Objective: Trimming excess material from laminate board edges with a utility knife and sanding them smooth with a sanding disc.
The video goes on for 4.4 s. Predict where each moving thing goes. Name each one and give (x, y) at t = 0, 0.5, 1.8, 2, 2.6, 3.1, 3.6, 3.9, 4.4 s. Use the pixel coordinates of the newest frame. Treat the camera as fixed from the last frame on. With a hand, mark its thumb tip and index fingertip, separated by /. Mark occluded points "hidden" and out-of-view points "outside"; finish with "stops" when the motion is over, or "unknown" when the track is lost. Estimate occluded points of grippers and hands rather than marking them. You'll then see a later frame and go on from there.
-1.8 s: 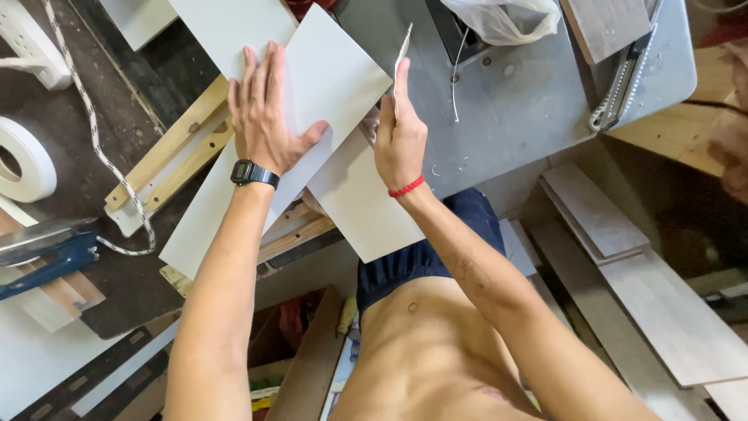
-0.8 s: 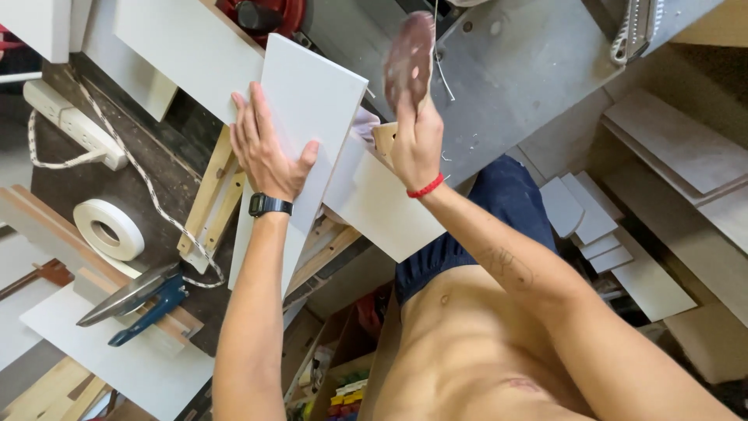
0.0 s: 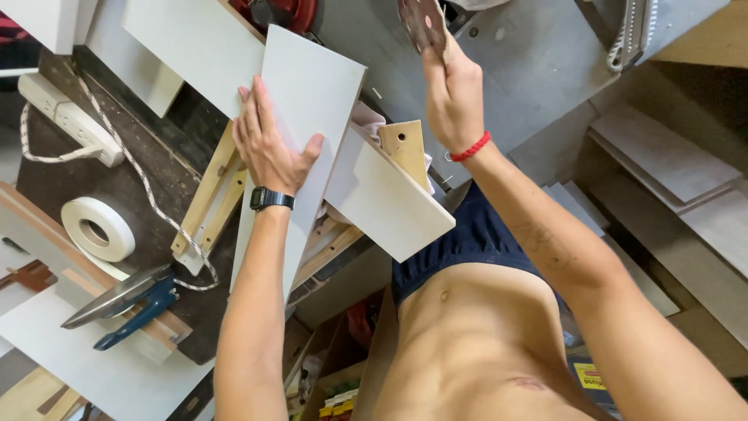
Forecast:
round sanding disc: (422, 21) (413, 113) (416, 111) (368, 66) (410, 116) (368, 71) (364, 68) (352, 58) (358, 67)
long white laminate board: (293, 166) (302, 203) (300, 204) (302, 204) (295, 199) (290, 202) (293, 204) (290, 201) (296, 202)
left hand: (320, 136)/(255, 81) (362, 163)/(307, 96) (364, 162)/(312, 98) (367, 159)/(312, 99) (370, 159)/(313, 97) (368, 162)/(308, 101) (368, 161)/(311, 103) (369, 162)/(314, 103) (372, 162)/(319, 104)
right hand: (432, 48)/(429, 9) (432, 148)/(403, 114) (447, 142)/(406, 117) (404, 100)/(369, 66) (430, 150)/(397, 125) (396, 107)/(359, 79) (410, 108)/(364, 71) (392, 91)/(351, 63) (387, 100)/(351, 71)

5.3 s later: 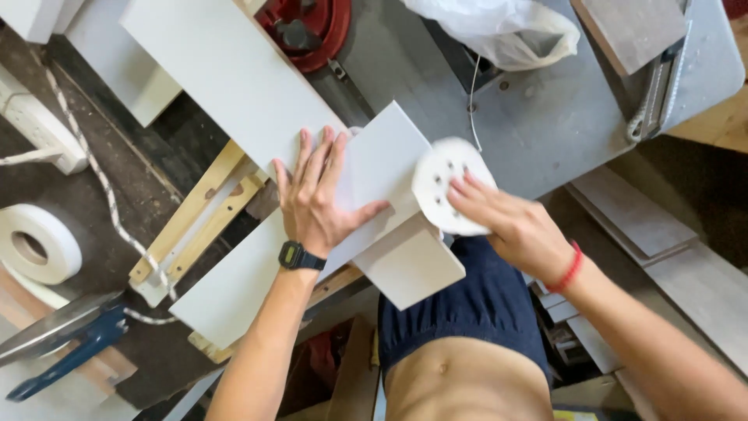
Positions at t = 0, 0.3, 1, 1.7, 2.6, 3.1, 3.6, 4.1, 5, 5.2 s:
round sanding disc: (455, 186) (554, 202) (453, 180) (386, 104) (389, 118) (565, 241) (559, 244) (552, 208) (503, 122) (503, 122)
long white laminate board: (311, 229) (331, 212) (318, 213) (309, 226) (316, 229) (341, 214) (361, 216) (343, 242) (286, 278) (296, 250)
left hand: (390, 205)/(340, 136) (390, 206)/(339, 137) (392, 206)/(345, 137) (392, 202)/(343, 138) (392, 202)/(327, 131) (407, 201)/(353, 109) (435, 190)/(464, 175) (438, 175)/(454, 189) (344, 211)/(330, 196) (251, 317)/(243, 300)
right hand: (493, 213)/(451, 194) (567, 226)/(559, 228) (488, 196)/(450, 176) (407, 135)/(374, 109) (401, 151)/(375, 124) (583, 267)/(570, 240) (588, 268)/(575, 244) (588, 234)/(574, 210) (489, 174)/(481, 149) (449, 178)/(437, 162)

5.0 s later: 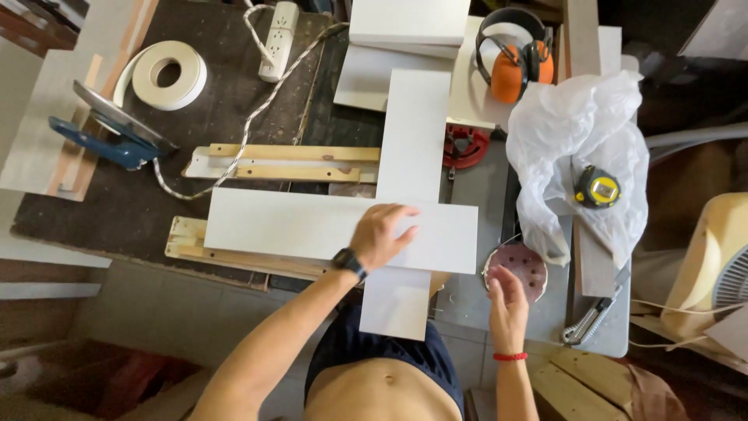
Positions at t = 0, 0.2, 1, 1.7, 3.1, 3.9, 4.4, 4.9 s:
long white laminate board: (341, 229) (336, 229) (328, 231) (342, 224) (376, 201) (305, 177) (315, 203) (312, 229)
left hand: (417, 225)/(417, 212) (302, 228)/(300, 217) (264, 241)/(291, 256) (265, 236)/(290, 250) (221, 207)/(213, 187) (149, 219)/(174, 209) (172, 259)/(174, 231) (165, 266)/(159, 247)
right hand: (495, 282)/(497, 268) (474, 264)/(468, 256) (476, 259)/(470, 271) (480, 260)/(472, 266) (434, 245)/(441, 235) (392, 181)/(392, 182) (414, 180)/(381, 167) (426, 204)/(385, 198)

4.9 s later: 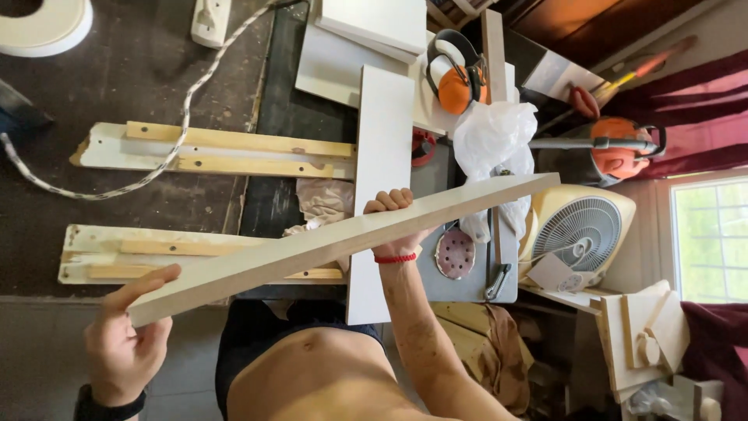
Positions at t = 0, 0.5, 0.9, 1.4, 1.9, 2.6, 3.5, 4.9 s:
long white laminate board: (356, 241) (372, 245) (386, 244) (389, 218) (383, 211) (385, 235) (391, 243) (337, 212)
left hand: (167, 304)/(157, 281) (195, 297)/(182, 280) (203, 299)/(197, 286) (176, 284)/(184, 262) (174, 252)/(196, 249) (184, 242)/(211, 239) (169, 288)/(189, 245) (304, 234)/(265, 225)
right hand: (443, 210)/(410, 206) (424, 200)/(424, 208) (429, 202)/(429, 209) (467, 205)/(431, 173) (447, 181)/(412, 148) (443, 213)/(417, 185) (475, 248)/(439, 250) (356, 254)/(366, 230)

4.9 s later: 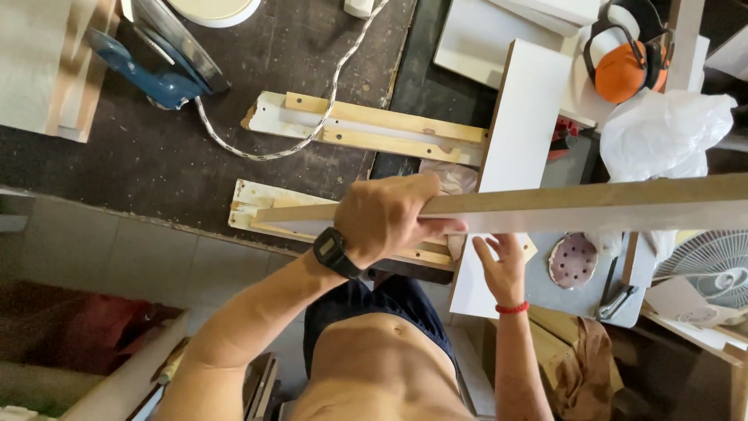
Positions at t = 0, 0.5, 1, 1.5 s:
long white laminate board: (503, 210) (412, 172) (368, 180) (430, 119)
braided iron power cord: (328, 108) (324, 103) (316, 56) (300, 52)
left hand: (462, 227)/(423, 211) (338, 221)/(299, 222) (294, 237)/(260, 243) (346, 162)/(307, 163)
right hand: (476, 242)/(490, 219) (338, 128)/(327, 114) (340, 70)/(352, 69) (465, 164)/(496, 148)

